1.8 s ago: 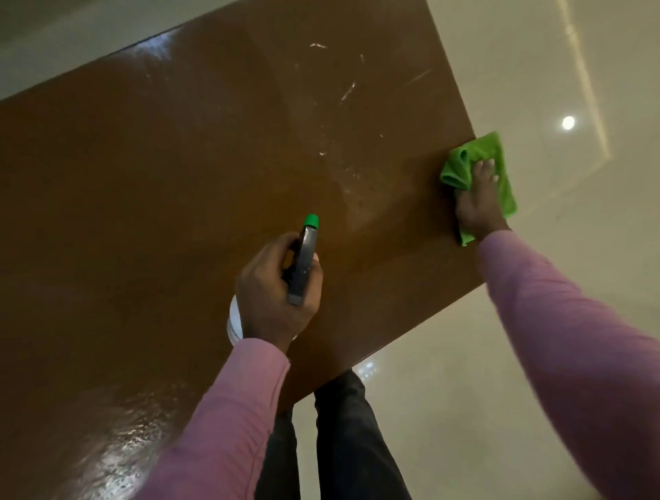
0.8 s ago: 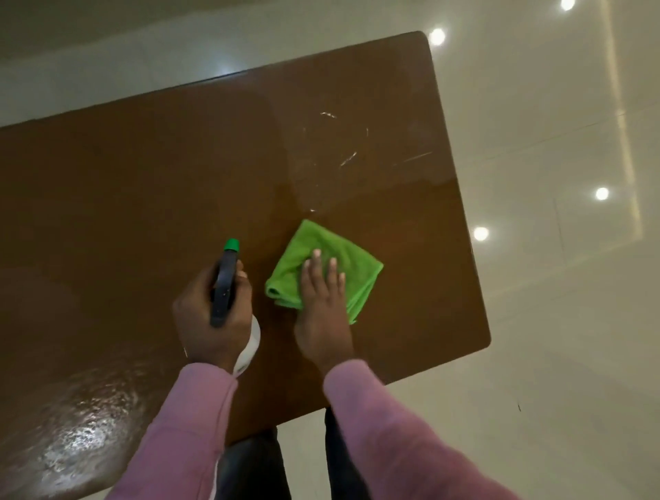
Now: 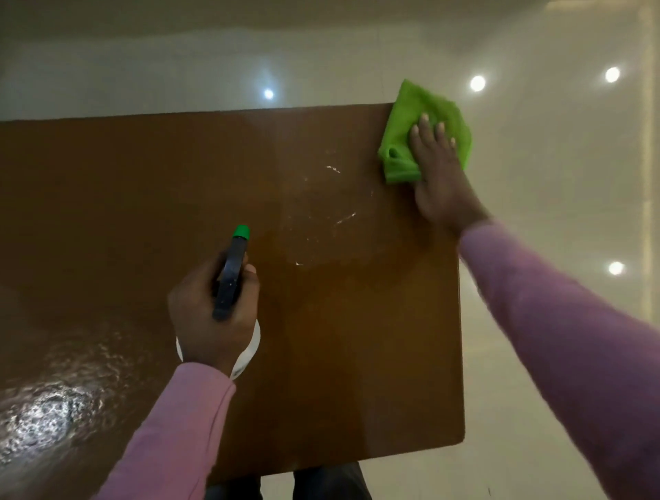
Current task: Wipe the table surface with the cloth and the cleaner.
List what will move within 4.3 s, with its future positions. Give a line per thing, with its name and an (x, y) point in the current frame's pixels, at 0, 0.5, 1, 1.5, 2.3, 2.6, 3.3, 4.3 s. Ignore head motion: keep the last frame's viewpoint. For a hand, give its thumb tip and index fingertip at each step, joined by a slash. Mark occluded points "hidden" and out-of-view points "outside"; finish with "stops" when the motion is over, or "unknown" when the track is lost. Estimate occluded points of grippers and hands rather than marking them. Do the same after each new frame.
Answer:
green cleaning cloth: (425, 134) (426, 176) (272, 142) (328, 145) (264, 244) (404, 238) (342, 167) (372, 267)
white spray bottle with black and green nozzle: (227, 311) (218, 323) (211, 328) (214, 335) (194, 365) (177, 407) (183, 442) (179, 460)
left hand: (249, 264)/(250, 272) (258, 281)/(257, 268) (257, 286)/(246, 268) (259, 293)/(252, 274) (230, 328)/(234, 309) (220, 370)/(221, 348) (217, 418)/(214, 389) (166, 456)/(174, 465)
right hand: (420, 178)/(419, 133) (420, 216)/(424, 173) (269, 177)/(253, 124) (303, 181)/(316, 127) (255, 284)/(241, 236) (377, 270)/(398, 226) (327, 200)/(329, 156) (358, 280)/(358, 245)

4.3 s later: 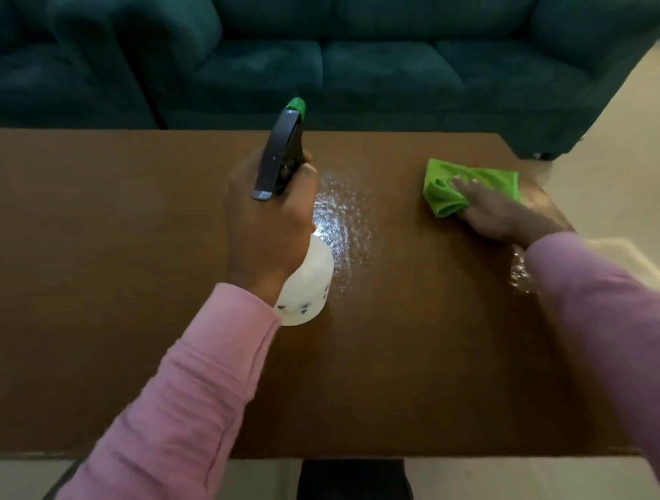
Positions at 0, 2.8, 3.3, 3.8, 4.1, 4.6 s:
green cleaning cloth: (469, 189) hidden hidden outside outside outside
white spray bottle with black and green nozzle: (293, 232) hidden hidden outside outside outside

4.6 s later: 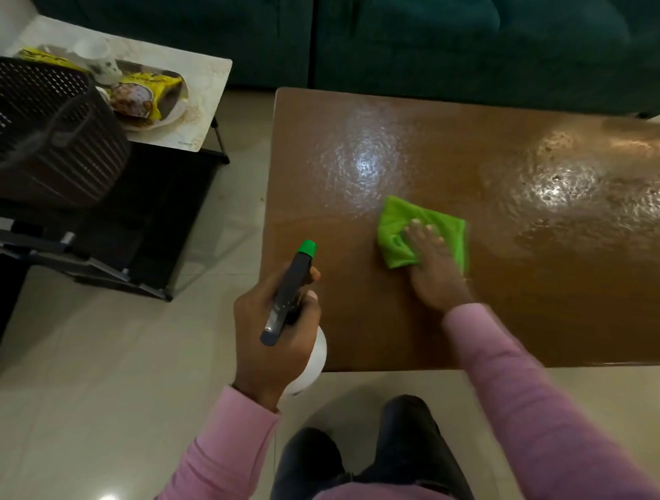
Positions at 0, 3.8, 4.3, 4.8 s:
green cleaning cloth: (423, 236) (494, 284) (419, 283) (403, 303)
white spray bottle with black and green nozzle: (293, 330) (293, 289) (301, 288) (308, 288)
left hand: (310, 288)/(314, 273) (294, 253)/(295, 242) unknown
right hand: (419, 268)/(412, 233) (471, 306)/(478, 269) (389, 313)/(391, 271) (367, 349)/(372, 294)

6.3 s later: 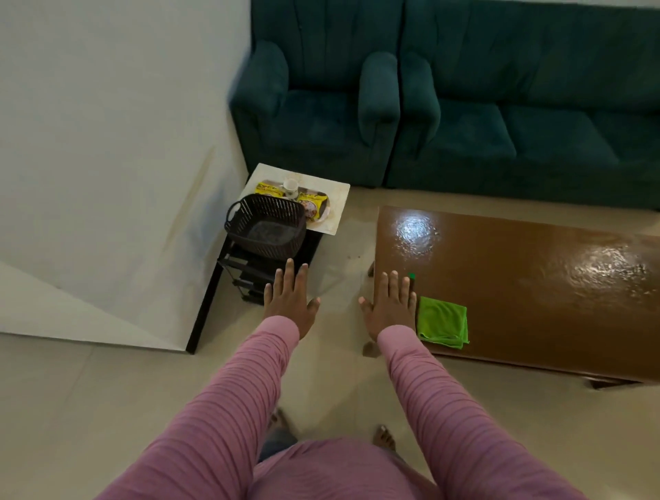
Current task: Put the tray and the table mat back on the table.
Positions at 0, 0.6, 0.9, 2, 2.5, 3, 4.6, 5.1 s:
left hand: (315, 295)/(300, 260) (226, 255)/(212, 227) (223, 239)/(214, 213) (233, 204)/(228, 188) (237, 220)/(235, 210) (231, 213)/(232, 215) (253, 193)/(249, 198) unknown
right hand: (364, 296)/(386, 273) (283, 267)/(307, 245) (273, 243)/(296, 226) (280, 209)/(301, 201) (292, 224)/(310, 223) (299, 216)/(307, 216) (323, 202)/(328, 207) (331, 207)/(333, 210)

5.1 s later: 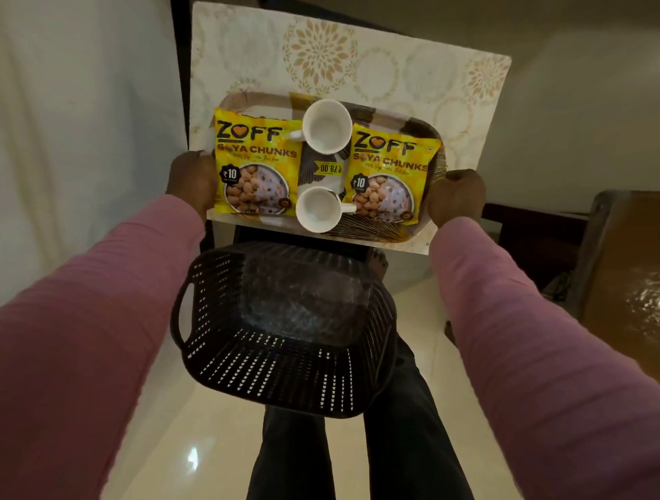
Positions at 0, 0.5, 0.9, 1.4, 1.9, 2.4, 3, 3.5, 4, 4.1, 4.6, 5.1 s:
serving tray with cups and yellow snack packets: (326, 168) (335, 165) (359, 417) outside outside outside outside outside outside outside outside outside
right hand: (448, 182)/(446, 176) (493, 181)/(502, 166) outside outside outside outside outside outside outside outside outside outside

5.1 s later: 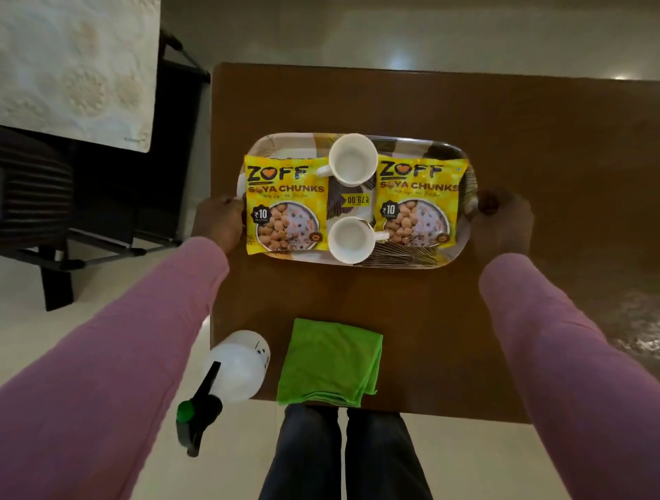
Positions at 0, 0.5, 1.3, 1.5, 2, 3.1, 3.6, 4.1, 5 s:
cream patterned table mat: (72, 64) (72, 64) (72, 64) (72, 64) (72, 64) (72, 64) (72, 64) (65, 55) outside
left hand: (233, 201)/(234, 209) (256, 237)/(242, 207) (34, 453)/(6, 356) outside outside outside outside outside outside
right hand: (479, 208)/(474, 198) (475, 224)/(517, 190) (305, 498)/(393, 425) outside outside outside outside (73, 99)/(108, 84) outside

